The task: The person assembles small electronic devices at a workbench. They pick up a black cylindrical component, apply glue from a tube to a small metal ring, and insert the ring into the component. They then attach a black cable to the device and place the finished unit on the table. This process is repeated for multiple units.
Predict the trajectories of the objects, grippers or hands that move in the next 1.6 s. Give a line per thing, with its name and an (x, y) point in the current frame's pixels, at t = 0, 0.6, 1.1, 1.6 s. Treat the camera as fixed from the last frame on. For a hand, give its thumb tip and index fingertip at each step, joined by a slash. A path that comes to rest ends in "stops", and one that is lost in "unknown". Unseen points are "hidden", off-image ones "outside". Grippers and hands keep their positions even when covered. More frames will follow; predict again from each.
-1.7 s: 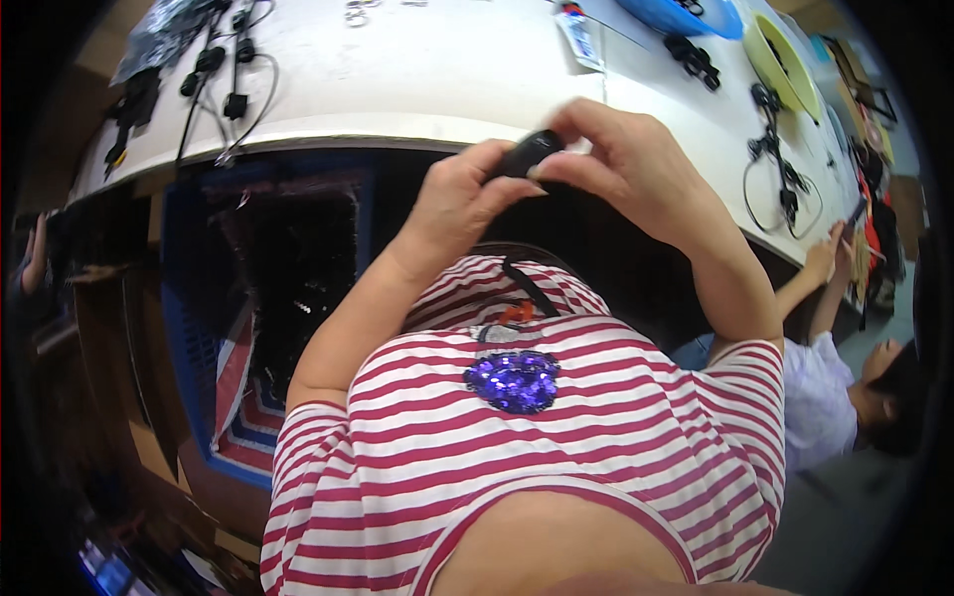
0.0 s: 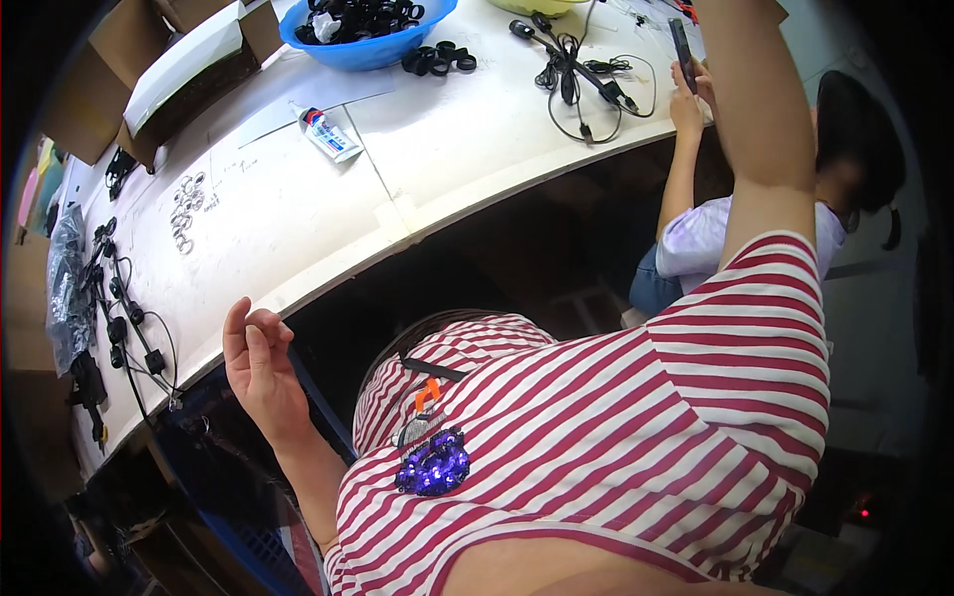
black rod-shaped device with cable: (140, 337) (140, 337) (123, 325) (84, 368)
left hand: (249, 331)/(248, 301) (138, 372)/(135, 366) (136, 345)/(142, 341) (96, 373)/(93, 354)
right hand: outside (556, 63)/(550, 50) (372, 200)/(357, 187) (371, 197)/(359, 187)

